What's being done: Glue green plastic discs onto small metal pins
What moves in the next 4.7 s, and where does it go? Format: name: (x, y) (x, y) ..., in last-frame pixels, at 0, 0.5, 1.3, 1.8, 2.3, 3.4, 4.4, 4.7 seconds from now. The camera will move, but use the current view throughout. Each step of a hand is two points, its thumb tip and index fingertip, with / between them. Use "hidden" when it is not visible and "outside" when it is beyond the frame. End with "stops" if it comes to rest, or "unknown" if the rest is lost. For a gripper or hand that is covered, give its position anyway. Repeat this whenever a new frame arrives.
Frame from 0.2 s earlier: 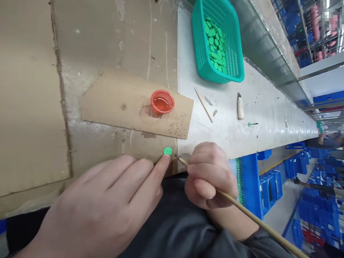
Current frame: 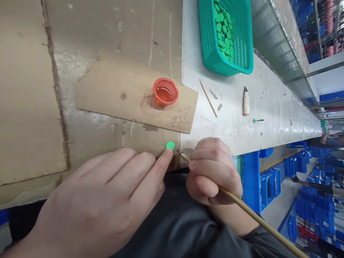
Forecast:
wooden glue applicator with needle tip: (231, 196) (230, 191) (232, 190) (229, 152) (190, 158) (239, 132) (239, 129) (213, 122)
green plastic disc: (170, 145) (170, 145) (170, 145) (170, 145) (169, 154) (165, 151) stops
right hand: (195, 178)/(185, 173) (198, 177)/(186, 173) (193, 174)/(182, 170) (219, 146)/(213, 145) (177, 158)/(175, 163) (227, 144)/(239, 140) (225, 147)/(219, 148) (206, 152)/(196, 157)

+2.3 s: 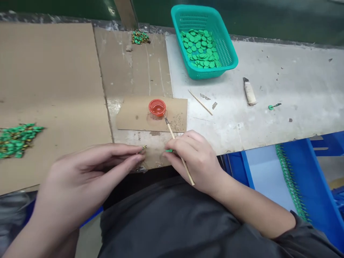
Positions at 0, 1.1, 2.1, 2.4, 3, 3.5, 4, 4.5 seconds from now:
wooden glue applicator with needle tip: (179, 150) (206, 123) (214, 121) (185, 120) (169, 123) (184, 111) (186, 121) (167, 130)
right hand: (168, 151)/(166, 154) (199, 134)/(200, 129) (199, 137)/(195, 139) (183, 143)/(172, 146) (180, 147)/(165, 154) (184, 139)/(173, 146) (182, 149)/(173, 153) (179, 150)/(167, 153)

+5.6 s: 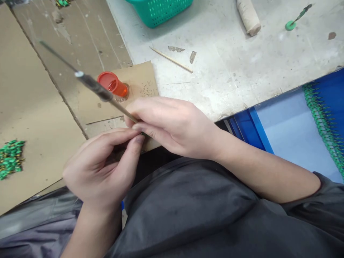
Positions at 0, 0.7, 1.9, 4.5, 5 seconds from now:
wooden glue applicator with needle tip: (101, 92) (152, 50) (275, 87) outside (152, 112)
green plastic disc: (147, 133) (147, 133) (207, 76) hidden (272, 15)
small green and gold pin: (143, 132) (143, 131) (217, 58) hidden (283, 5)
left hand: (139, 139)/(137, 130) (139, 136)/(134, 128) (220, 57)/(203, 64) unknown
right hand: (139, 121)/(123, 134) (142, 97)/(138, 109) (259, 100)/(249, 99) outside (163, 124)/(163, 131)

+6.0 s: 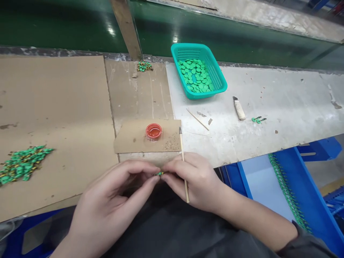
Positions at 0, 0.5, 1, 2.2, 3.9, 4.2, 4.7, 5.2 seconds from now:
wooden glue applicator with needle tip: (184, 164) (196, 167) (195, 156) (192, 139) (199, 188) (199, 185) (203, 177) (190, 128)
green plastic disc: hidden (178, 159) (169, 161) stops
left hand: (152, 178)/(149, 171) (154, 177)/(157, 176) (158, 183)/(168, 179) (159, 183)/(169, 175) (159, 185)/(172, 175) unknown
right hand: (163, 178)/(164, 176) (175, 174)/(173, 173) (180, 164)/(170, 161) (171, 139)/(165, 140) (173, 177)/(178, 175) (173, 175)/(175, 174) (177, 171)/(178, 168) (167, 132)/(169, 137)

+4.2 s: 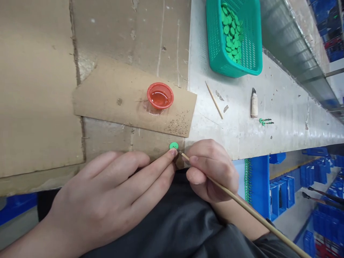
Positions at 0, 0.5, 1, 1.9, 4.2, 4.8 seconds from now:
wooden glue applicator with needle tip: (236, 199) (252, 192) hidden (293, 116) (245, 185) (247, 181)
right hand: (187, 174)/(186, 170) (197, 169)/(193, 163) (222, 97)/(208, 110) (201, 115)/(203, 110) (191, 163)/(190, 161) (191, 160)/(189, 159)

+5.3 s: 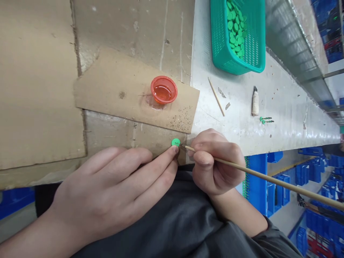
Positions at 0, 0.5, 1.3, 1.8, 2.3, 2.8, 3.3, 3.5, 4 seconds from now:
wooden glue applicator with needle tip: (255, 173) (257, 169) (190, 143) (208, 148) (235, 124) (247, 112) (243, 126) (253, 113) (221, 95)
small green and gold pin: hidden hidden hidden (163, 148) (175, 143) stops
right hand: (195, 155)/(193, 155) (201, 157)/(197, 152) (183, 147)/(175, 158) (199, 148)/(195, 151) (218, 142)/(231, 150) (227, 140)/(237, 135) (229, 151)/(229, 155) (227, 146)/(229, 150) (203, 139)/(208, 150)

